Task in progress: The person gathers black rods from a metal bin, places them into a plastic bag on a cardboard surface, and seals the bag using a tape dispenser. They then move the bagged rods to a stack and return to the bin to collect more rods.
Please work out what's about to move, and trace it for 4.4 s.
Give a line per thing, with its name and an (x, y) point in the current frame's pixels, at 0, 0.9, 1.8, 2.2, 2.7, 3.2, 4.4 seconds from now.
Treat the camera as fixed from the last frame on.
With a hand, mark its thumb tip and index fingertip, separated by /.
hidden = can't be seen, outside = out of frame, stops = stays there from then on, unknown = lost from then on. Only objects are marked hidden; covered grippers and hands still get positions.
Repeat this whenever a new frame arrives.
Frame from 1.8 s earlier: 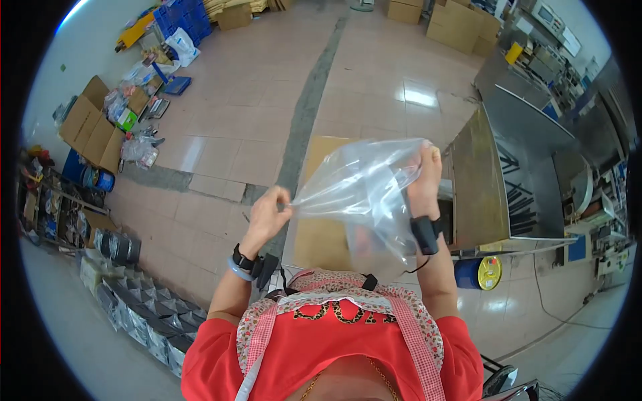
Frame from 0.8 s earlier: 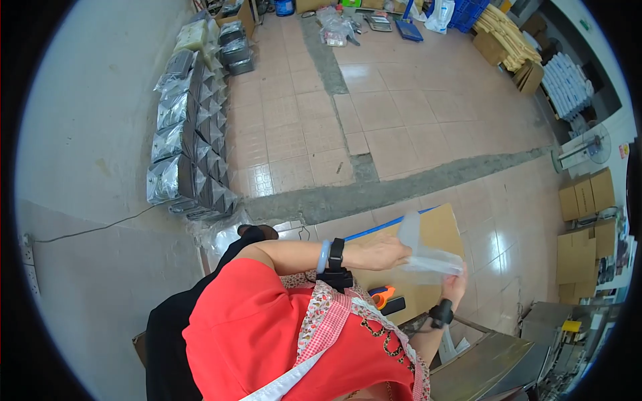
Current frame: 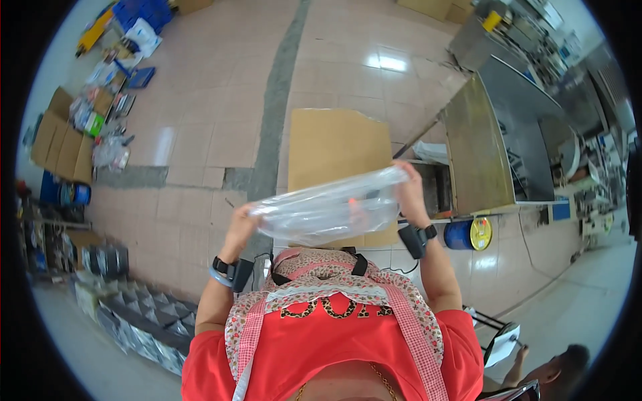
clear plastic bag: (329, 209) (346, 221) (388, 243) (452, 261) (459, 254) (501, 242) (517, 253)
left hand: (266, 218)/(270, 214) (270, 194)/(274, 176) (336, 209)/(331, 199) (407, 265)/(403, 260) (397, 244)/(396, 239) (551, 200)/(541, 191) (471, 128)/(471, 122)
right hand: (391, 176)/(388, 169) (430, 209)/(421, 201) (437, 255)/(430, 248) (494, 230)/(487, 234) (498, 236)/(493, 243) (522, 242)/(519, 246) (529, 259)/(524, 264)

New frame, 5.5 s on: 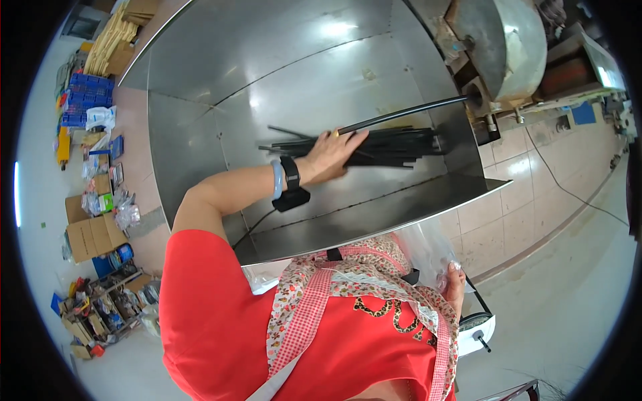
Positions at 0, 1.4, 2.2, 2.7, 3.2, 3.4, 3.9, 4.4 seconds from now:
clear plastic bag: (426, 253) (424, 231) (423, 235) (448, 248) (423, 284) (436, 308) (312, 339) (249, 351)
thick bundle of black rods: (356, 147) (244, 56) (284, 59) (160, 41) outside (330, 387) (299, 383) (245, 351)
left hand: (342, 166)/(363, 133) (276, 58)/(257, 48) (303, 71)/(294, 58) (210, 39)/(204, 25) (315, 381)/(314, 359) (339, 373)/(355, 356) (306, 377)/(325, 365) (266, 347)/(264, 332)
right hand: (452, 263)/(444, 262) (448, 245)/(445, 246) (445, 249)/(439, 250) (470, 260)/(463, 272) (445, 285)/(444, 288) (427, 296)/(436, 280) (261, 352)/(275, 310) (221, 346)/(201, 321)

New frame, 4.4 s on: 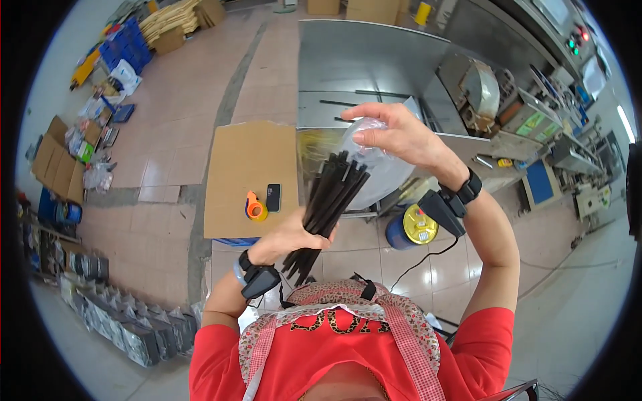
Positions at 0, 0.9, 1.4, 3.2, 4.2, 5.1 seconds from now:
clear plastic bag: (379, 160) (233, 202) (232, 196) (251, 191) (192, 231) (362, 240)
thick bundle of black rods: (324, 216) (253, 216) (250, 214) (242, 208) (174, 200) (362, 238)
left hand: (327, 245)/(332, 223) (234, 203)/(240, 194) (225, 197)/(230, 189) (267, 226)/(266, 209) (186, 192)/(180, 187) (314, 243)/(316, 240)
right hand: (357, 144)/(346, 121) (304, 227)/(290, 209) (297, 201)/(300, 199) (337, 151)/(334, 158) (279, 251)/(278, 241) (401, 228)/(398, 218)

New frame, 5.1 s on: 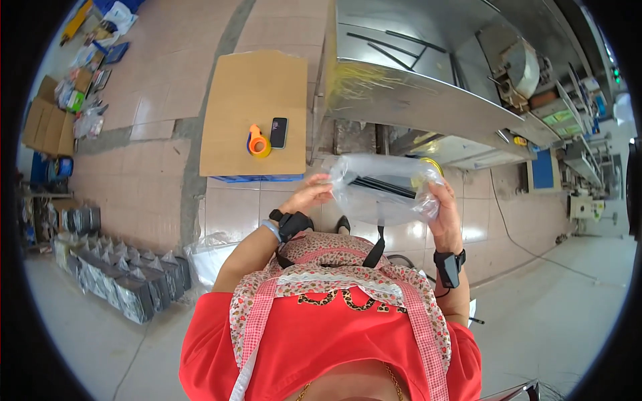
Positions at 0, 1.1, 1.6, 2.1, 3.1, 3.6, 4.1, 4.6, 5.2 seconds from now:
clear plastic bag: (383, 188) (414, 197) (448, 208) (451, 205) (457, 206) (456, 208) (450, 208) (452, 207) (451, 194)
thick bundle of black rods: (383, 186) (416, 198) (449, 213) (449, 212) (455, 204) (455, 207) (451, 213) (451, 215) (454, 204)
smaller bundle of black rods: hidden (422, 72) (422, 72) (422, 72) (401, 90) (411, 47) (446, 73) (456, 80) (441, 115)
left hand: (328, 185)/(329, 181) (376, 128)/(375, 120) (431, 35)/(421, 31) (409, 79)/(409, 73) (381, 101)/(389, 97) (398, 47)/(405, 44) (431, 75)/(438, 76) (443, 90)/(447, 89) (415, 127)/(424, 123)
right hand: (431, 184)/(427, 172) (447, 199)/(442, 199) (468, 219)/(463, 219) (472, 225)/(463, 229) (472, 211)/(465, 212) (473, 218)/(465, 218) (465, 224)/(459, 223) (466, 223)/(459, 221) (470, 213)/(462, 213)

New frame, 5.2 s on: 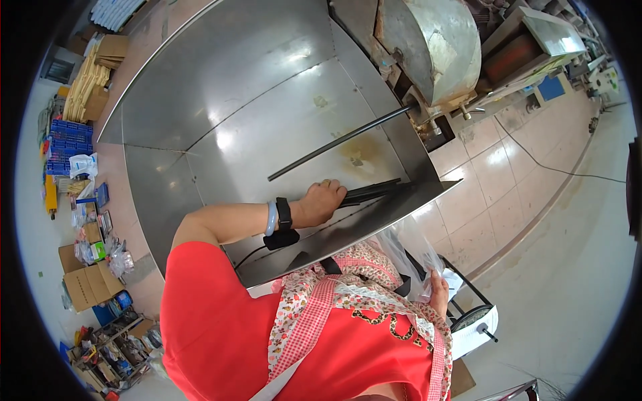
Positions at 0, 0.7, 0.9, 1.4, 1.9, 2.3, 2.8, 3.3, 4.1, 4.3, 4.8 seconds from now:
clear plastic bag: (409, 253) (405, 244) (406, 244) (398, 260) (352, 305) (263, 354) (203, 384) (193, 328) (185, 264) (188, 257) (171, 247)
thick bundle of black rods: (414, 265) (415, 258) (415, 261) (400, 254) (333, 299) (276, 328) hidden hidden (196, 262) (197, 260) (175, 258)
smaller bundle of black rods: (341, 198) (305, 161) (301, 164) (159, 201) outside outside outside (176, 354) hidden hidden hidden
left hand: (331, 208)/(339, 196) (306, 163)/(320, 149) (302, 164)/(314, 148) (138, 191)/(134, 168) (254, 376)/(250, 360) (229, 391)/(215, 383) (227, 366)/(214, 360) (217, 338)/(211, 331) (211, 282)/(206, 276) (204, 271)/(193, 268) (182, 270)/(182, 268)
right hand: (436, 271)/(429, 269) (435, 261)/(427, 258) (433, 266)/(429, 261) (425, 268)/(418, 261) (381, 289)/(374, 283) (274, 336)/(270, 325) (179, 374)/(180, 366) (163, 295)/(170, 293) (187, 236)/(191, 215) (214, 260)/(214, 238) (187, 238)/(187, 236)

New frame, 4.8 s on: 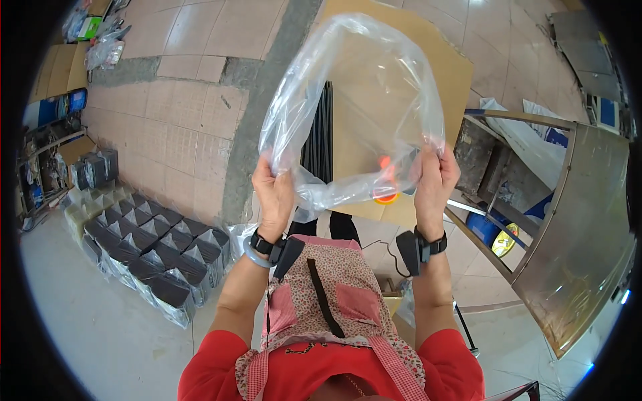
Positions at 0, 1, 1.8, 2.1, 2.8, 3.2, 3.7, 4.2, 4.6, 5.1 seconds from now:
clear plastic bag: (351, 115) (337, 126) (344, 131) (345, 129) (347, 143) (358, 150) stops
thick bundle of black rods: (318, 135) (329, 120) (340, 126) stops
left hand: (288, 159)/(286, 152) (274, 140)/(274, 149) (289, 137)/(284, 136) (291, 131)/(281, 123) (320, 206)/(331, 186) (323, 235)/(331, 211) (259, 267)/(255, 260) (208, 255)/(210, 256) (227, 275)/(228, 273) (230, 294)/(227, 296)
right hand: (424, 146)/(417, 137) (411, 123)/(409, 119) (414, 126)/(414, 122) (407, 126)/(413, 118) (418, 134)/(419, 126) (427, 158)/(438, 141) (368, 261)/(371, 254) (332, 241)/(334, 236) (376, 227)/(389, 221) (395, 173)/(423, 167)

